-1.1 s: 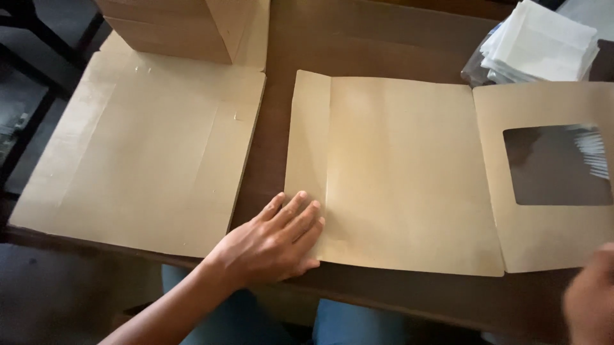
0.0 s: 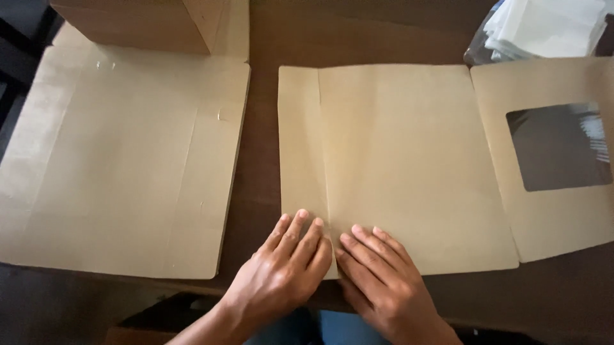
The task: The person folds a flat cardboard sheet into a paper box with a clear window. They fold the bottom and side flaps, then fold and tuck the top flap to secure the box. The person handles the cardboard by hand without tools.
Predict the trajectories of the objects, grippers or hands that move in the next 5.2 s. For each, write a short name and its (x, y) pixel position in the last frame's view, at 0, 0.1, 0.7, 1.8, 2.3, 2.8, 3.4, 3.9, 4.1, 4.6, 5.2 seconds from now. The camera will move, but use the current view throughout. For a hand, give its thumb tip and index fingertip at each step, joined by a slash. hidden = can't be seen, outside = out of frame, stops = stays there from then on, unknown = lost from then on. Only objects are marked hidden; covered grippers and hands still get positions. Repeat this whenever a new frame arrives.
left hand: (320, 246)/(323, 242) (317, 253)/(326, 238) (329, 263)/(330, 238) (281, 252)/(295, 244) (300, 225)/(270, 236) (300, 212)/(270, 232) (304, 221)/(315, 205) (303, 240)/(323, 209) (312, 242)/(322, 210) (312, 246)/(324, 213) (322, 262)/(328, 215)
right hand: (338, 272)/(336, 251) (339, 271)/(334, 252) (342, 276)/(334, 254) (330, 237)/(326, 230) (326, 225)/(339, 230) (330, 225)/(334, 179) (328, 224)/(323, 188) (331, 226)/(324, 190) (347, 217)/(337, 191) (354, 206)/(343, 190) (353, 206)/(343, 192)

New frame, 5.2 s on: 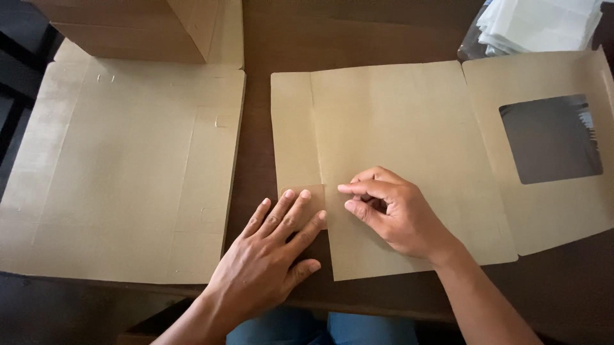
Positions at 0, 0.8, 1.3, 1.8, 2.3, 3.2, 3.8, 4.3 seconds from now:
left hand: (320, 262)/(325, 215) (317, 265)/(319, 210) (319, 266)/(314, 205) (301, 257)/(309, 233) (314, 258)/(315, 227) (309, 266)/(299, 231) (285, 211)/(284, 203) (280, 207)/(280, 206)
right hand: (349, 205)/(339, 192) (328, 223)/(334, 203) (324, 226)/(318, 184) (324, 225)/(319, 194) (324, 225)/(319, 194) (325, 225)/(320, 194) (315, 230)/(321, 191) (297, 232)/(315, 198)

